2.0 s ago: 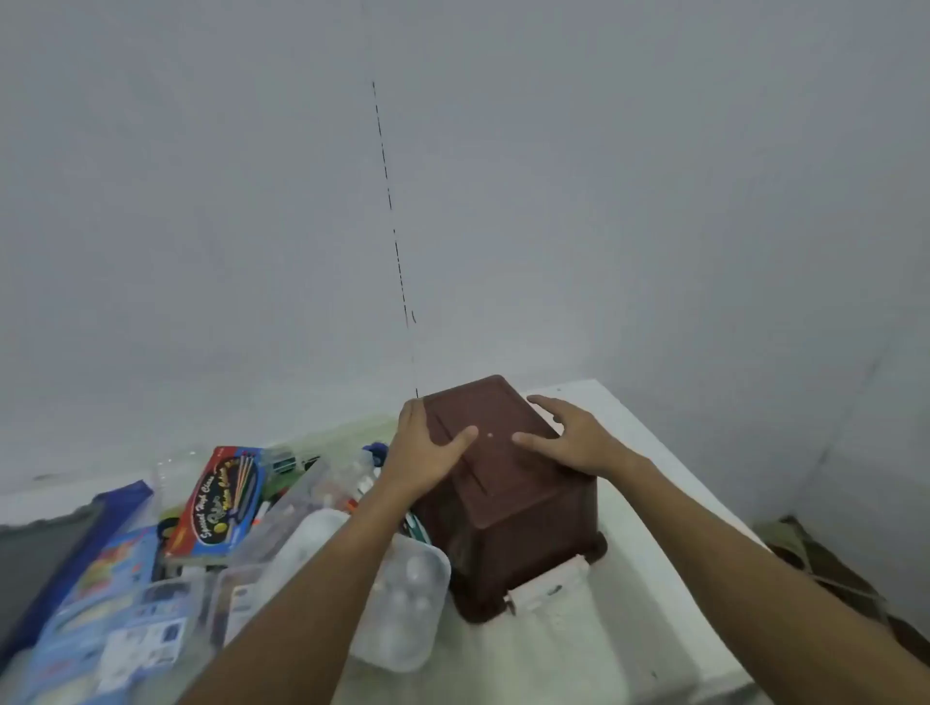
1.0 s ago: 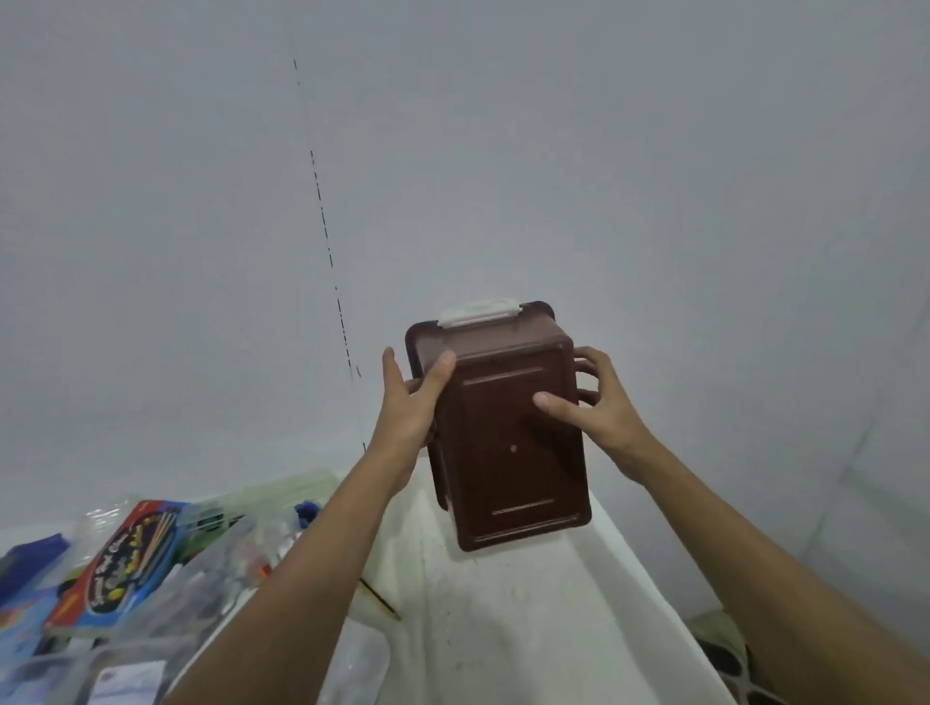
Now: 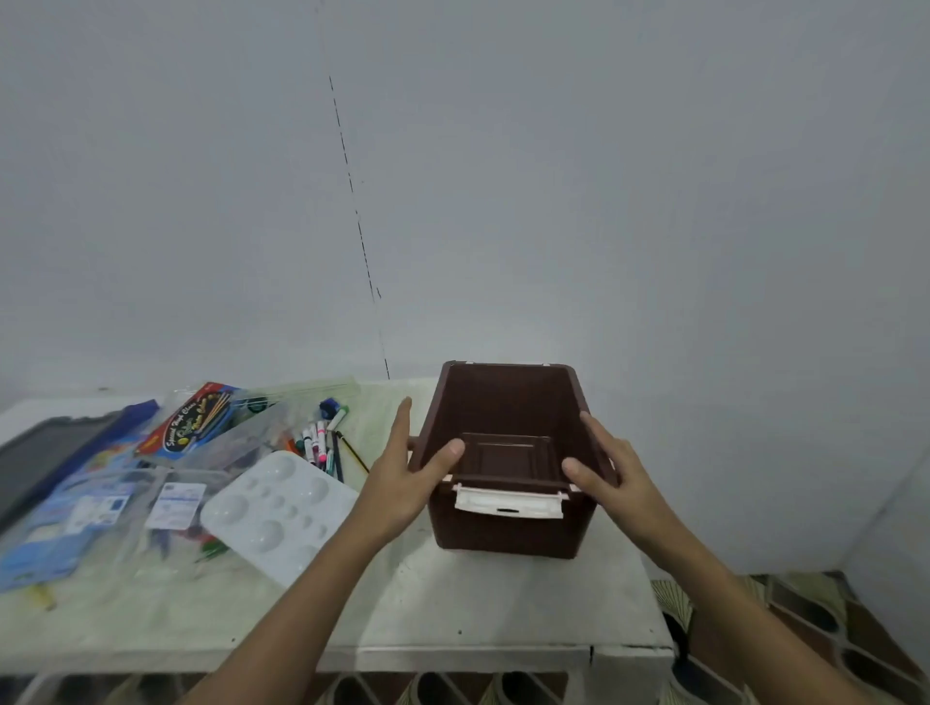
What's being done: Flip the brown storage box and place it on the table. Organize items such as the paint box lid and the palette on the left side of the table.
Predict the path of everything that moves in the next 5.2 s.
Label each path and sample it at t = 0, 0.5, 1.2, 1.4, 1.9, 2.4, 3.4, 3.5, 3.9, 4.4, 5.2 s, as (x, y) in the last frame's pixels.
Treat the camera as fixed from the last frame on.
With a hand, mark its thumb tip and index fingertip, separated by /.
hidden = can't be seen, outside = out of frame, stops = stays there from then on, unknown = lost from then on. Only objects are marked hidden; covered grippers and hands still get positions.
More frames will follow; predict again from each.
brown storage box: (510, 458) (492, 459) (486, 442) (493, 445) (498, 474) (496, 488) (543, 507) stops
white paint palette: (279, 515) (279, 515) (279, 515) (279, 515) (279, 515) (279, 515) (279, 515) (279, 515) (279, 515) (261, 507) (200, 449)
clear hinged plastic case with labels: (142, 520) (142, 520) (142, 520) (142, 520) (142, 520) (142, 520) (142, 520) (142, 520) (142, 520) (160, 509) (149, 481)
left hand: (459, 439)/(409, 392) (437, 457)/(367, 421) (431, 446)/(392, 423) (433, 463)/(377, 417) (423, 499)/(363, 442) (425, 482)/(373, 421) (329, 434)/(306, 396) (283, 426)/(263, 389) (105, 488)/(100, 454) (139, 513)/(114, 468) (89, 469)/(59, 421)
right hand: (572, 462)/(581, 409) (550, 419)/(585, 366) (559, 466)/(577, 427) (566, 464)/(595, 435) (551, 507)/(597, 427) (548, 470)/(572, 415) (389, 445)/(412, 379) (313, 432)/(339, 371) (175, 513)/(220, 448) (238, 575)/(277, 501) (186, 495)/(225, 459)

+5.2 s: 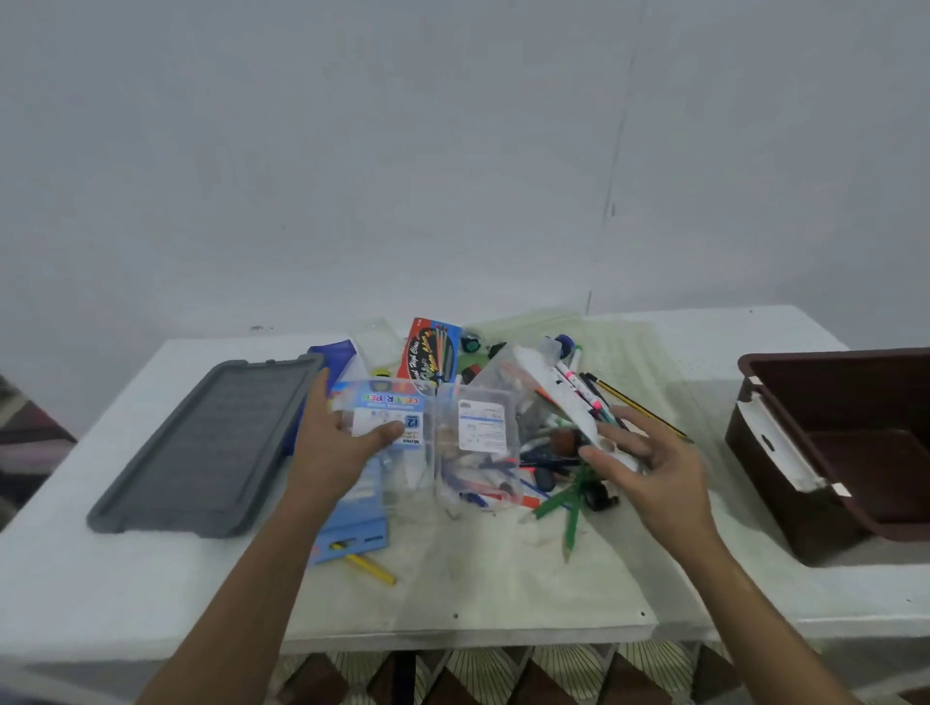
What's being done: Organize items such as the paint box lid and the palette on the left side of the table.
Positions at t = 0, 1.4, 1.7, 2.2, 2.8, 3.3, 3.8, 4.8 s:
white paint palette: (574, 403) (241, 393) (257, 393) stops
clear hinged plastic case with labels: (434, 436) (148, 488) (145, 492) (121, 511) stops
long transparent plastic box: (506, 375) (506, 375) (506, 375) (506, 375) (494, 392) (502, 391) (503, 387) (302, 441)
small clear plastic tray: (377, 344) (377, 344) (377, 344) (377, 344) (377, 344) (375, 337) (380, 327) (174, 465)
left hand: (408, 426)/(332, 368) (103, 503)/(44, 482) (103, 508)/(57, 497) (198, 456)/(183, 435) (358, 464)/(353, 445) (380, 348)/(360, 341) (366, 348)/(347, 320) (150, 458)/(132, 428)
right hand: (583, 458)/(602, 413) (231, 434)/(245, 395) (247, 428)/(259, 402) (301, 416)/(318, 378) (456, 423)/(495, 390) (473, 382)/(526, 357) (455, 379)/(533, 346) (258, 481)/(312, 392)

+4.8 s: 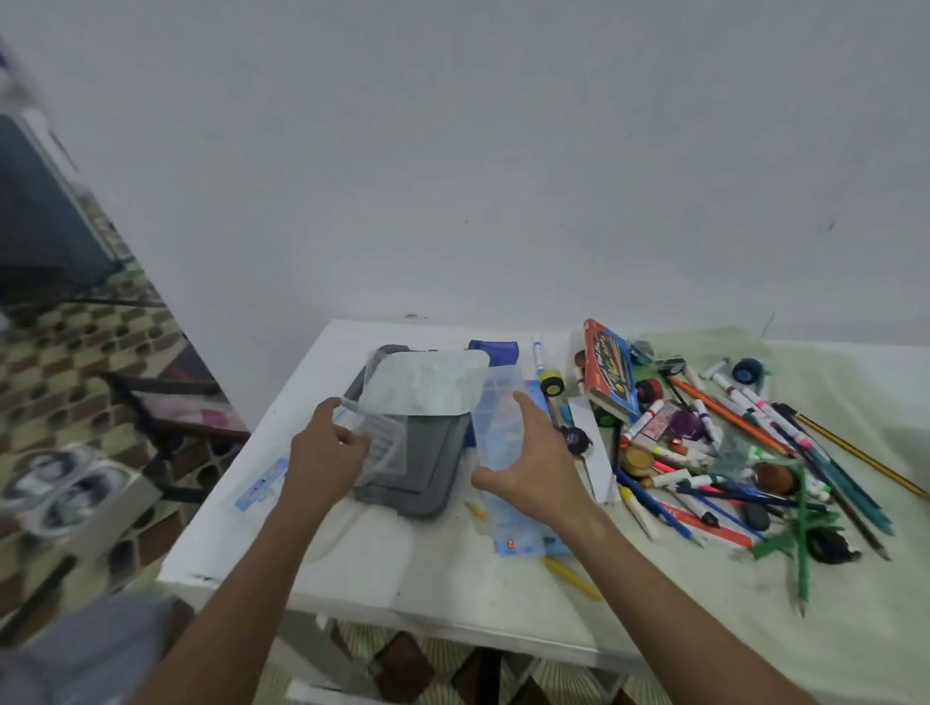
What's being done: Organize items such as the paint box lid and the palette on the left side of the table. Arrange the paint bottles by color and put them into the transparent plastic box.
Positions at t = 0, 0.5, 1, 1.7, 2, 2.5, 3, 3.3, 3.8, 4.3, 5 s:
long transparent plastic box: (501, 436) (517, 457) (525, 472) (525, 472) (525, 472) (525, 472) (525, 472) (525, 472) (525, 472) (525, 472) (534, 423)
small clear plastic tray: (371, 440) (380, 444) (390, 444) stops
red and blue paint carton: (610, 369) (610, 369) (615, 367) (601, 373) (601, 376) (592, 340) (384, 335) (343, 412) (361, 434) stops
translucent plastic sleeve: hidden hidden hidden (671, 346) (673, 347) (690, 305) (460, 312) (411, 373) (428, 384) (441, 378) (441, 378)
left hand: (363, 432)/(345, 401) (377, 431)/(356, 408) (604, 358)/(580, 332) (612, 371)/(589, 337) (609, 375)/(586, 340) (598, 341)/(581, 307) (389, 340)/(362, 302) (344, 420)/(321, 390) (363, 435)/(327, 415) (475, 422)/(457, 400) (536, 426)/(521, 372)
right hand: (473, 471)/(517, 389) (482, 460)/(540, 390) (698, 371)/(730, 325) (706, 370)/(698, 338) (691, 375)/(693, 326) (702, 330)/(725, 284) (491, 341)/(493, 275) (427, 387)/(418, 328) (435, 413)/(434, 385) (528, 434)/(539, 412) (549, 449)/(562, 413)

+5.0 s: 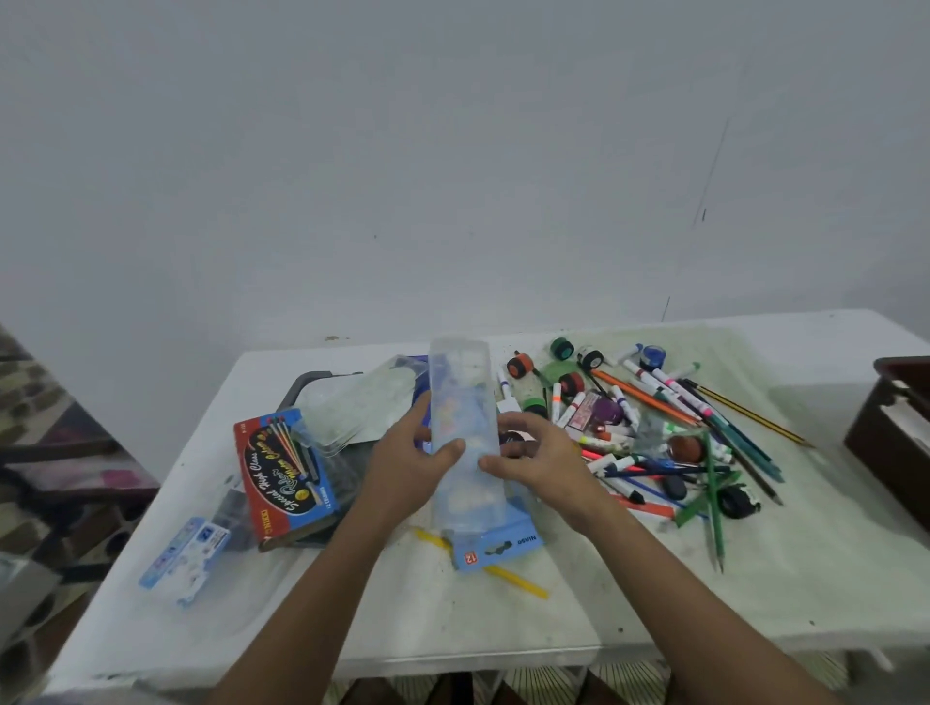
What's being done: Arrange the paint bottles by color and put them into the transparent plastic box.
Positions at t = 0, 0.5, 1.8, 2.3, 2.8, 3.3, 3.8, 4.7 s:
long transparent plastic box: (465, 433) (554, 374) (708, 594) (707, 568) (693, 546) (670, 542) stops
dark blue paint bottle: (509, 446) (509, 446) (509, 446) (509, 446) (509, 446) (511, 443) (505, 446) (599, 526)
ochre yellow paint bottle: (567, 453) (567, 453) (567, 453) (567, 453) (567, 453) (567, 453) (568, 450) (641, 524)
left hand: (465, 437)/(445, 385) (511, 405)/(516, 339) (689, 636)/(598, 527) (693, 609)/(590, 514) (676, 579)/(578, 490) (547, 451)/(507, 429) (525, 453)/(508, 427) (624, 538)/(608, 513)
right hand: (480, 458)/(490, 420) (622, 339)/(610, 344) (851, 651)/(799, 541) (817, 613)/(778, 516) (811, 593)/(772, 482) (640, 464)/(625, 424) (565, 463)/(557, 439) (627, 555)/(620, 502)

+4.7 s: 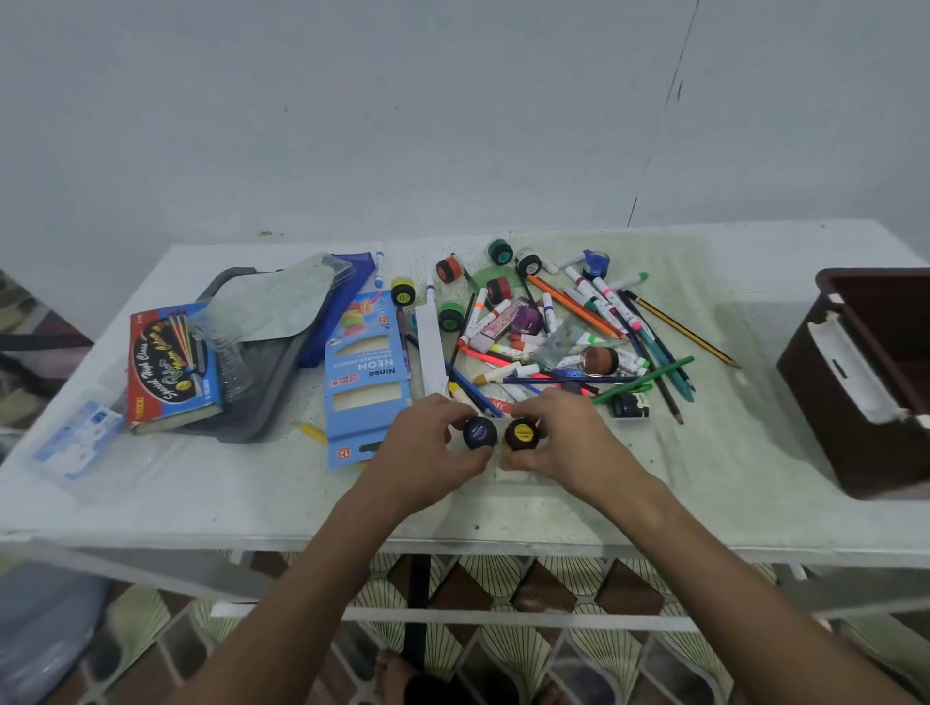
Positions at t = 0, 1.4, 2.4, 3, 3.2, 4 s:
lemon yellow paint bottle: (403, 292) (403, 292) (401, 291) (421, 286) (449, 342) (479, 447)
green paint bottle: (450, 315) (450, 315) (450, 316) (480, 299) (510, 346) (521, 451)
left hand: (491, 444)/(483, 420) (486, 431)/(480, 397) (399, 296)/(405, 270) (414, 291)/(422, 269) (447, 366)/(445, 326) (487, 467)/(482, 429)
right hand: (495, 461)/(506, 411) (503, 441)/(507, 410) (445, 328)/(443, 295) (479, 299)/(469, 277) (490, 376)/(493, 334) (509, 476)/(508, 434)

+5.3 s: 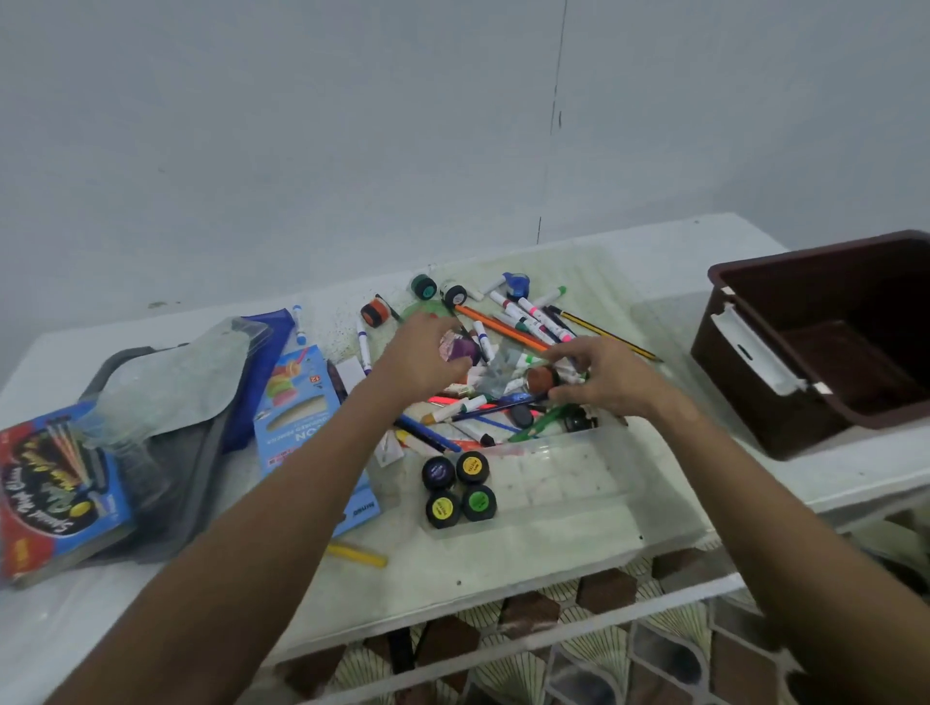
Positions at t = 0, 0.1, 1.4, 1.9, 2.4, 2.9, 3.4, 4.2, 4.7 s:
purple paint bottle: (462, 350) (464, 348) (507, 464) stops
brown paint bottle: (542, 379) (541, 380) (543, 459) stops
left hand: (470, 359)/(458, 321) (475, 358)/(467, 318) (525, 479)/(511, 452) (523, 472)/(509, 436) (521, 474)/(504, 448) (519, 477)/(505, 454) (512, 441)/(501, 419) (522, 289)/(513, 264) (523, 297)/(518, 279)
right hand: (550, 399)/(544, 358) (547, 402)/(537, 361) (540, 479)/(532, 450) (539, 475)/(531, 442) (537, 473)/(534, 449) (547, 476)/(540, 444) (566, 455)/(567, 412) (575, 422)/(579, 393) (581, 417)/(581, 404)

